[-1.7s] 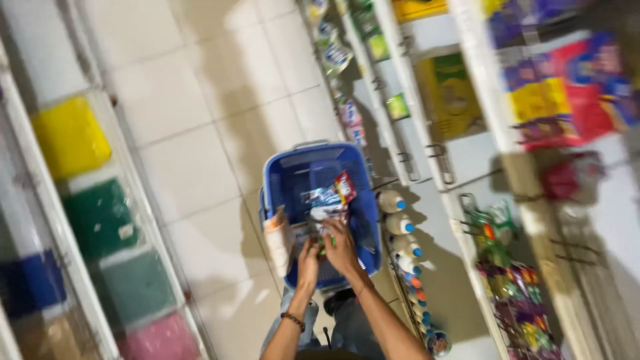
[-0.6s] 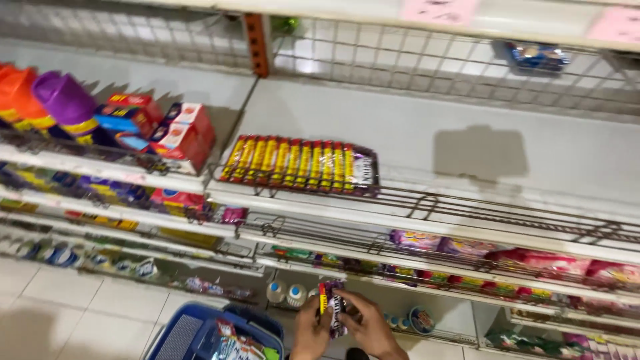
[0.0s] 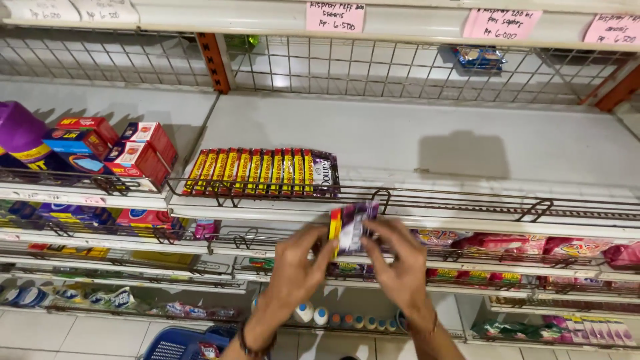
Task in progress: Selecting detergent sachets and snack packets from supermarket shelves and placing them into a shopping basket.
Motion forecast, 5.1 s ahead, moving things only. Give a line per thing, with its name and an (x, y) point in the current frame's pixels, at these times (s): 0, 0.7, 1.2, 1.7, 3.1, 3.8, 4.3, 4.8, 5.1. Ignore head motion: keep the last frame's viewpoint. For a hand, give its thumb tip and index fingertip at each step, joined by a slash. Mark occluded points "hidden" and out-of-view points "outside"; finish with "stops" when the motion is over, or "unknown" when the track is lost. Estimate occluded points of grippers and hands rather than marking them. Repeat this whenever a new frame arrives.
purple Downy sachet: (351, 229) (341, 171) (337, 180) stops
left hand: (335, 242)/(330, 230) (328, 169)/(326, 157) (319, 167)/(322, 161) (320, 162)/(323, 159) (316, 157)/(318, 149) (272, 348)/(285, 354) outside outside outside
right hand: (362, 241)/(363, 221) (354, 168)/(348, 161) (342, 161)/(344, 171) (343, 157)/(346, 179) (345, 162)/(339, 152) outside/(282, 356) outside outside outside

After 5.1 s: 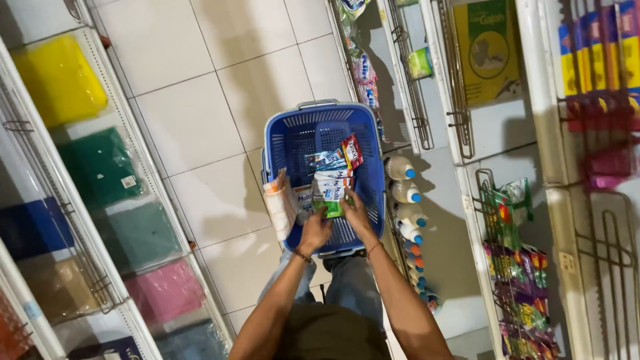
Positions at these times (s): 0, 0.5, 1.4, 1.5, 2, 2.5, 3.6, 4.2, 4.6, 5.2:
red Downy sachet: (351, 151) (351, 150) (357, 245) (375, 249) outside outside outside outside outside outside
left hand: (330, 220)/(326, 205) (323, 216)/(322, 202) (344, 222)/(343, 222) (357, 231)/(356, 227) outside outside outside outside outside outside
right hand: (341, 199)/(344, 188) (348, 172)/(348, 163) (372, 258)/(371, 249) (386, 266)/(387, 257) outside outside outside outside outside outside

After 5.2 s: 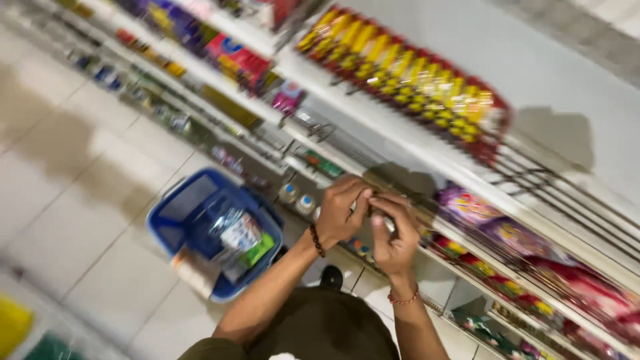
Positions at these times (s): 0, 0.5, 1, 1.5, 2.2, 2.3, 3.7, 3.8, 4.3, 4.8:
white Molto sachet: hidden hidden hidden (267, 238) (272, 243) (273, 245) (271, 250) stops
left hand: (369, 194)/(372, 196) (289, 277)/(290, 273) (276, 274)/(276, 272) (264, 274)/(265, 270) (256, 277)/(256, 274) (256, 276)/(256, 272) (253, 285)/(252, 280) stops
right hand: (376, 212)/(374, 201) (291, 282)/(284, 271) (278, 265)/(273, 257) (283, 250)/(282, 245) (281, 248)/(279, 243) (281, 250)/(280, 246) (264, 251)/(268, 235) (262, 246)/(268, 229) (270, 249)/(274, 235) (274, 249)/(275, 232)

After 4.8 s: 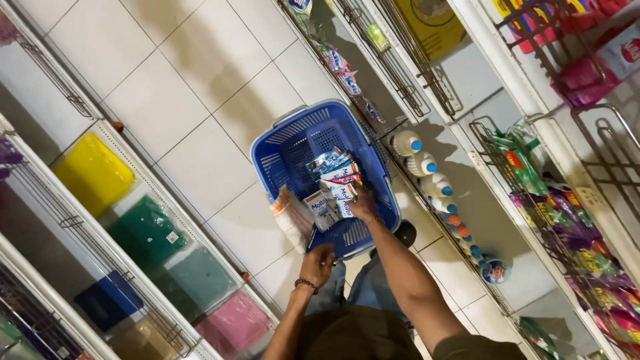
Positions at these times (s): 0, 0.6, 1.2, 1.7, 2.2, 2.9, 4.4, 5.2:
white Molto sachet: (345, 201) (343, 202) (406, 269) outside outside outside outside outside
left hand: (332, 253)/(331, 245) (329, 249)/(329, 239) (393, 275)/(394, 270) outside unknown
right hand: (351, 199)/(356, 179) (344, 207)/(348, 203) (423, 282)/(425, 280) outside unknown

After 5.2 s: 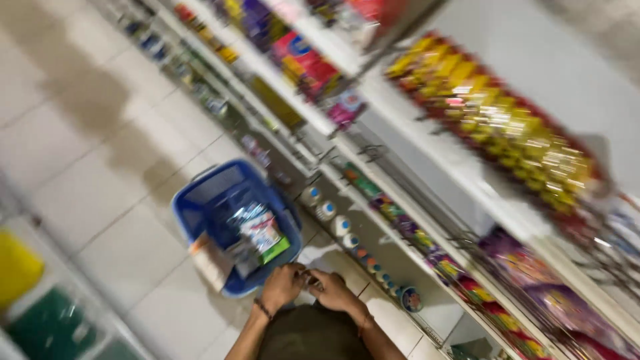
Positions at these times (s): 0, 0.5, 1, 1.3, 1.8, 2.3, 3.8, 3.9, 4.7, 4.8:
white Molto sachet: (262, 234) (262, 234) (267, 225) (267, 236) (267, 233) (333, 245) outside outside outside outside
left hand: (304, 275)/(305, 270) (266, 267)/(262, 259) (254, 269)/(254, 263) (254, 264)/(256, 258) (260, 242)/(260, 221) (321, 248)/(325, 242) outside outside outside outside
right hand: (308, 287)/(303, 275) (281, 242)/(279, 238) (281, 239)/(283, 233) (277, 247)/(277, 244) (278, 243)/(278, 245) (336, 257)/(349, 233) outside outside outside outside

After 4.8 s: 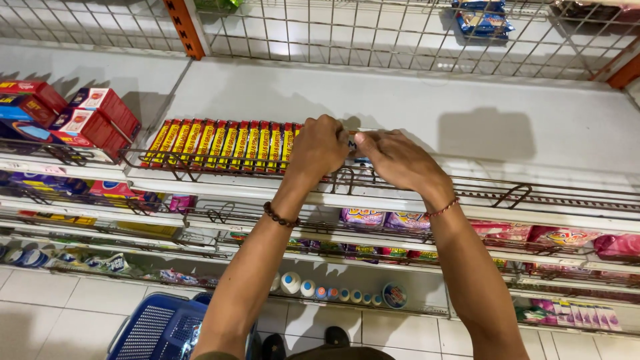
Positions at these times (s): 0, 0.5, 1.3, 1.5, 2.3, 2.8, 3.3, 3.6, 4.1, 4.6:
white Molto sachet: hidden hidden (211, 344) (211, 344) (211, 344) (211, 344) (237, 338) (236, 338) (217, 346) (216, 313)
left hand: (346, 133)/(340, 140) (343, 128)/(337, 137) (298, 243)/(301, 238) (278, 285)/(280, 283) (244, 337)/(245, 332) (236, 342)/(236, 339) (227, 353)/(226, 349) outside/(228, 357) (219, 351)/(213, 337) (220, 318)/(219, 317)
right hand: (358, 133)/(354, 147) (352, 136)/(355, 158) (353, 277)/(330, 260) (298, 299)/(290, 298) (250, 347)/(247, 339) (248, 333)/(240, 331) (257, 333)/(252, 327) (255, 333)/(253, 332) (222, 341)/(222, 343) (229, 313)/(230, 287)

